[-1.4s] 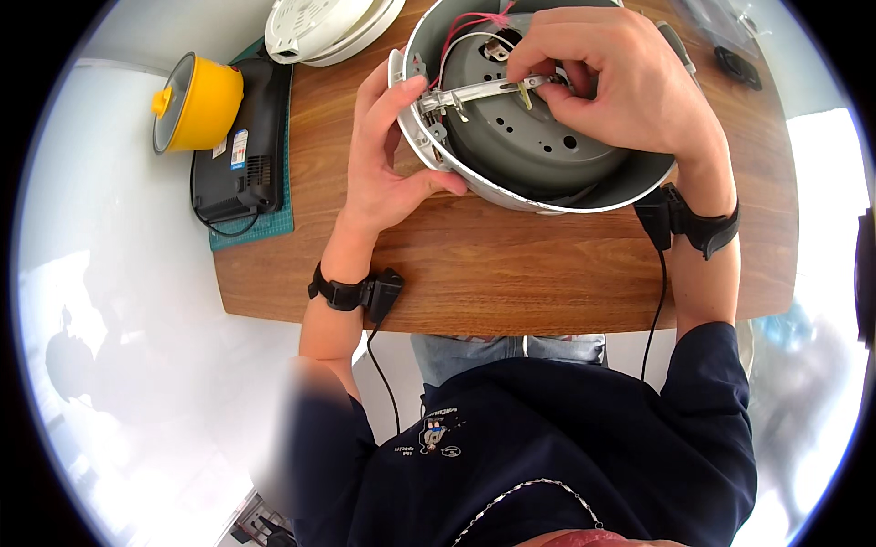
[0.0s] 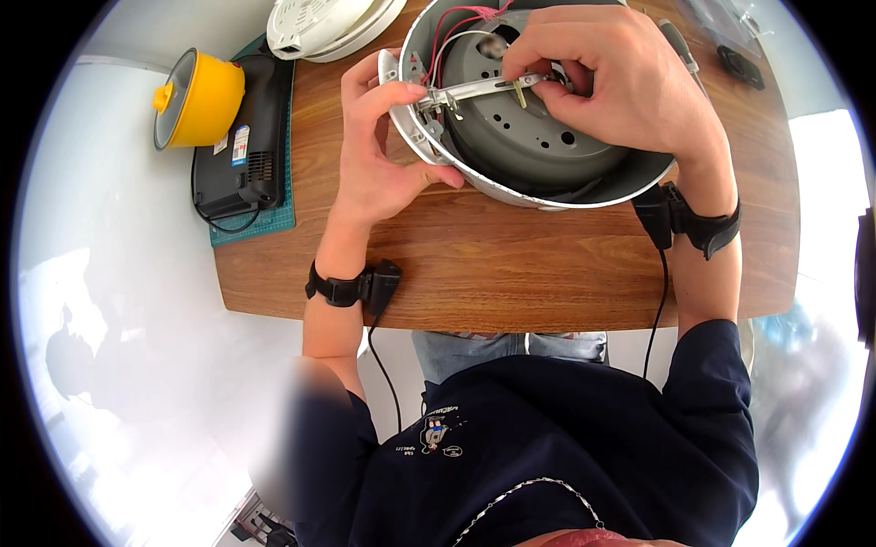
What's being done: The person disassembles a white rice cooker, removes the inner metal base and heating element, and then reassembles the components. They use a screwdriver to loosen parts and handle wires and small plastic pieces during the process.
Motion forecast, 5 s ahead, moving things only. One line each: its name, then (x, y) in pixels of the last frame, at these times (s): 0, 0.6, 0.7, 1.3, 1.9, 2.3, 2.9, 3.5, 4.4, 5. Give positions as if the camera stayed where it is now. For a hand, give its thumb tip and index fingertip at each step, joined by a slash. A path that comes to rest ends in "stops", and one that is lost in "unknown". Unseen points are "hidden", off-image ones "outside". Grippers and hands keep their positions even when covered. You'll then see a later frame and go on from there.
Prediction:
white rice cooker body: (538, 107) (537, 103) (535, 105) (535, 105) (532, 105) (527, 102) (528, 98) (520, 97) stops
metal switch lever assembly: (474, 89) (469, 84) (470, 83) (474, 87) (471, 86) (470, 87) (473, 85) (468, 79) (462, 72) (464, 73)
white plastic control panel: (397, 111) (393, 105) (394, 102) (410, 114) (401, 112) (391, 105) hidden hidden (355, 87) (362, 72)
left hand: (472, 192)/(418, 84) (464, 187)/(396, 48) (462, 188)/(377, 43) (470, 189)/(386, 62) (453, 174)/(366, 60) (422, 148)/(374, 51) (420, 106)/(382, 40) (407, 101)/(383, 34) (305, 87)/(348, 33) (328, 84)/(360, 31)
right hand: (556, 84)/(536, 64) (553, 80)/(534, 63) (552, 79)/(532, 62) (557, 79)/(530, 65) (552, 78)/(529, 61) (544, 83)/(525, 65) (548, 80)/(532, 64) (543, 80)/(527, 62) (525, 75)/(517, 59) (527, 77)/(522, 62)

